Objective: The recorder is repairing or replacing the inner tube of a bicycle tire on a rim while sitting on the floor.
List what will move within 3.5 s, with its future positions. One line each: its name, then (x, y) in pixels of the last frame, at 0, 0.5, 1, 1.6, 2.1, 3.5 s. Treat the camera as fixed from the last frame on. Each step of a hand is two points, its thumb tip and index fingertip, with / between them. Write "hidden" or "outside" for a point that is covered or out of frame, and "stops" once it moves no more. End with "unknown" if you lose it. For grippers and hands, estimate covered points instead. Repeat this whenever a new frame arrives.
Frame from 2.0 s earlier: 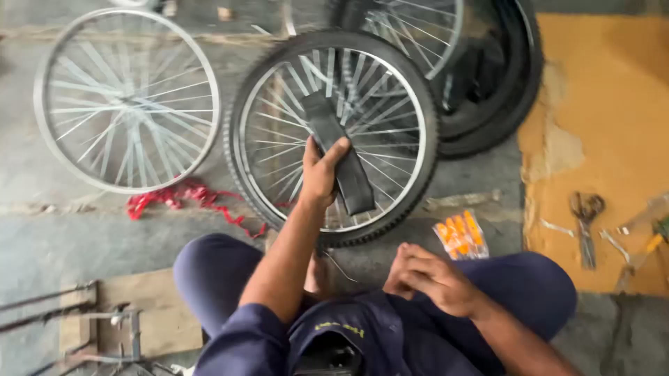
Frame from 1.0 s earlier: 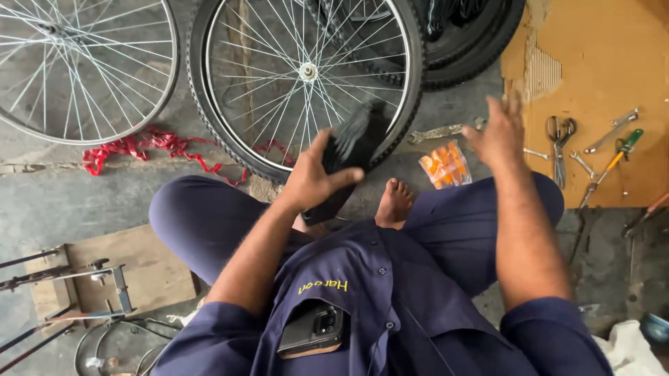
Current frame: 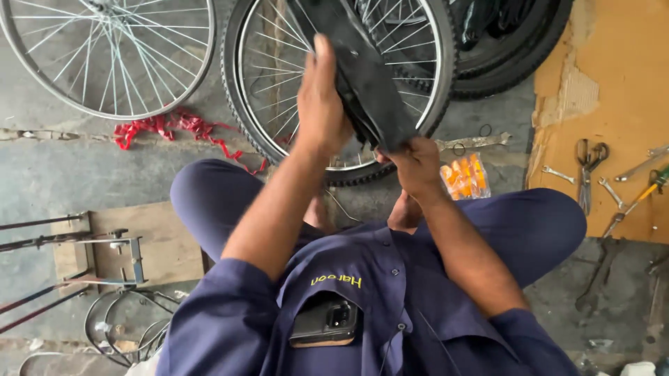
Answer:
black rubber inner tube: (358, 73) (334, 140) (329, 139) (331, 139) (330, 138) (333, 145)
left hand: (319, 45)/(331, 36) (360, 161)/(373, 145) (375, 158)/(378, 134) (377, 159)/(381, 145) stops
right hand: (382, 146)/(382, 147) (367, 170)/(365, 172) (384, 165)/(382, 152) (385, 171)/(382, 180) (384, 175)/(380, 168) (394, 167)/(384, 167)

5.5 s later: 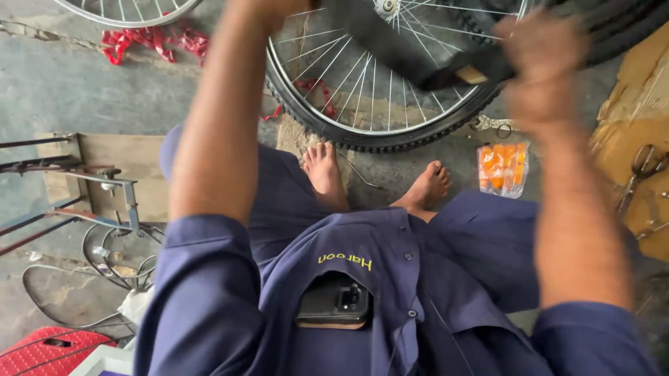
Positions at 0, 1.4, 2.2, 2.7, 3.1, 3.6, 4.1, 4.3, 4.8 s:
black rubber inner tube: (408, 54) (370, 84) (401, 64) (377, 63) (369, 73) (395, 66) (379, 79) (377, 74) (381, 84)
spoked bicycle wheel with black tire: (388, 8) (369, 13) (358, 6) (362, 31) (375, 36) (384, 27) (365, 23) (368, 29) (374, 41)
left hand: (294, 19)/(294, 8) (279, 81)/(268, 72) (301, 72)/(312, 82) (269, 78)/(280, 79) outside (265, 32)/(213, 29) (337, 168)/(341, 157) (341, 171)/(343, 159) (353, 165)/(360, 160)
right hand: (516, 71)/(505, 35) (488, 75)/(489, 60) outside (472, 78)/(464, 59) (367, 168)/(378, 153) (450, 128)/(474, 90) (385, 126)/(383, 120) (375, 141)/(364, 139) (383, 158)/(379, 156)

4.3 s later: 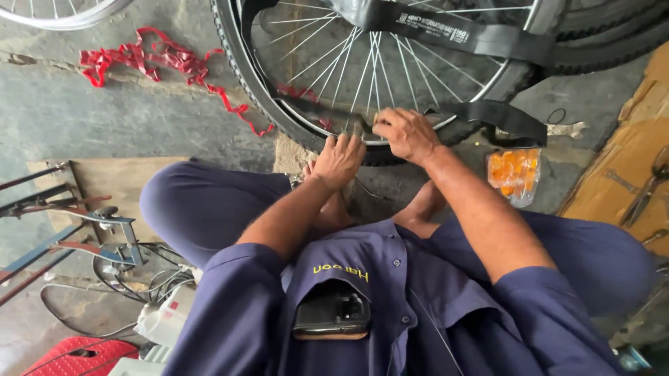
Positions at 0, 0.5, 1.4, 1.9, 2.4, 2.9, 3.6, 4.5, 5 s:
black rubber inner tube: (387, 57) (391, 68) (398, 77) (394, 78) (393, 78) (386, 80) (394, 62) (394, 60) (384, 64)
spoked bicycle wheel with black tire: (376, 10) (383, 23) (387, 29) (389, 36) (388, 39) (386, 44) (381, 12) (380, 12) (372, 15)
left hand: (354, 161)/(356, 148) (366, 154)/(373, 148) (378, 149)/(379, 146) (384, 152)/(384, 148) (388, 155)/(387, 149) (388, 154)/(385, 149) (389, 161)/(382, 150) (393, 160)/(382, 137) (393, 160)/(380, 138)
right hand: (388, 128)/(377, 127) (397, 145)/(392, 143) (391, 175)/(394, 164) (396, 169)/(397, 165) (399, 166)/(397, 162) (398, 164)/(400, 161) (405, 156)/(405, 148) (515, 134)/(522, 137) (441, 112)/(437, 108)

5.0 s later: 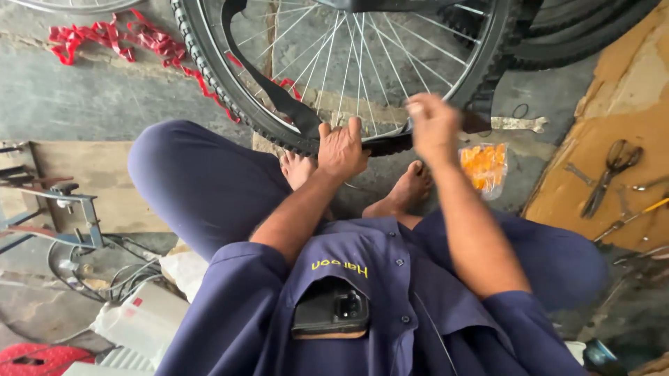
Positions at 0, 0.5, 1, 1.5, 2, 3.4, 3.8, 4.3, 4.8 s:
spoked bicycle wheel with black tire: (350, 6) (345, 2) (344, 8) (348, 12) (349, 16) (352, 15) (353, 18) stops
left hand: (367, 154)/(354, 131) (355, 147)/(352, 130) (353, 146)/(351, 121) (357, 147)/(352, 128) (356, 146)/(351, 132) (360, 151)/(352, 127) (359, 150)/(353, 129) (359, 149)/(352, 130) (354, 147)/(352, 127)
right hand: (414, 107)/(411, 103) (363, 124)/(362, 123) (365, 125)/(364, 118) (364, 122)/(365, 125) (367, 126)/(365, 127) (365, 128)/(369, 116) (368, 127)/(370, 114) (369, 122)/(364, 108) (364, 119)/(362, 103)

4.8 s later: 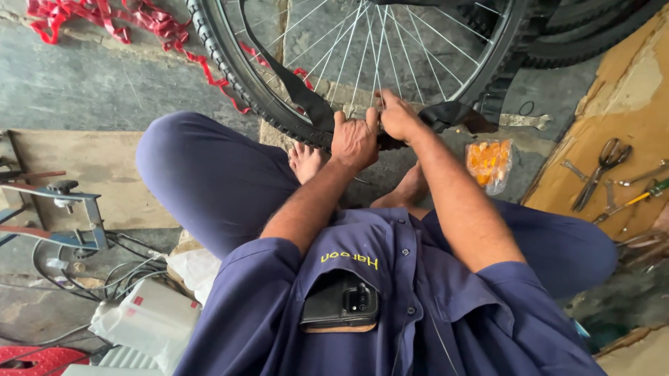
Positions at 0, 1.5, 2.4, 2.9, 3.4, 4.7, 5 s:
black rubber inner tube: (376, 52) (380, 33) (429, 1) (387, 44) (385, 44) (372, 48) (374, 48)
spoked bicycle wheel with black tire: (374, 5) outside outside outside outside outside outside
left hand: (373, 137)/(372, 116) (373, 143)/(367, 116) (393, 151)/(379, 114) (381, 146)/(366, 110) (373, 134)/(371, 109) stops
right hand: (381, 108)/(378, 92) (391, 118)/(394, 103) (444, 154)/(449, 154) (386, 119)/(384, 119) (388, 123)/(389, 126) (487, 145)/(489, 143) (508, 117)/(513, 112)

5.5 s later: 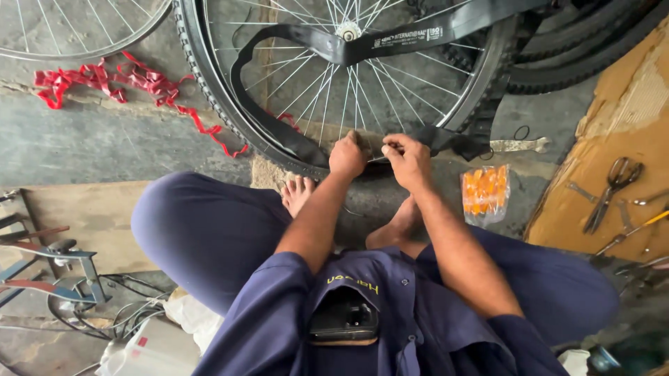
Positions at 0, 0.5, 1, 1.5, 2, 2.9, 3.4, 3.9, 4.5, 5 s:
black rubber inner tube: (361, 75) (363, 78) (359, 79) (370, 74) (375, 70) (371, 74) (376, 69) (382, 66) (399, 56) (395, 51)
spoked bicycle wheel with black tire: (348, 33) (351, 36) (349, 36) (359, 40) (365, 39) (360, 37) (366, 45) (373, 47) (370, 36) (361, 33)
left hand: (368, 150)/(357, 141) (376, 154)/(364, 144) (375, 148)/(362, 141) (360, 155)/(357, 144) (306, 119)/(297, 110) (273, 123)/(235, 129) (300, 159)/(310, 143) (299, 165)/(298, 164) (283, 141)/(277, 138) (319, 168)/(322, 160)
right hand: (385, 148)/(386, 140) (373, 151)/(372, 145) (373, 144)/(370, 141) (376, 149)/(376, 150) (372, 153)/(377, 152) (370, 156)/(375, 153) (310, 186)/(319, 150) (314, 191)/(313, 166) (346, 191)/(338, 166) (465, 99)/(506, 93)

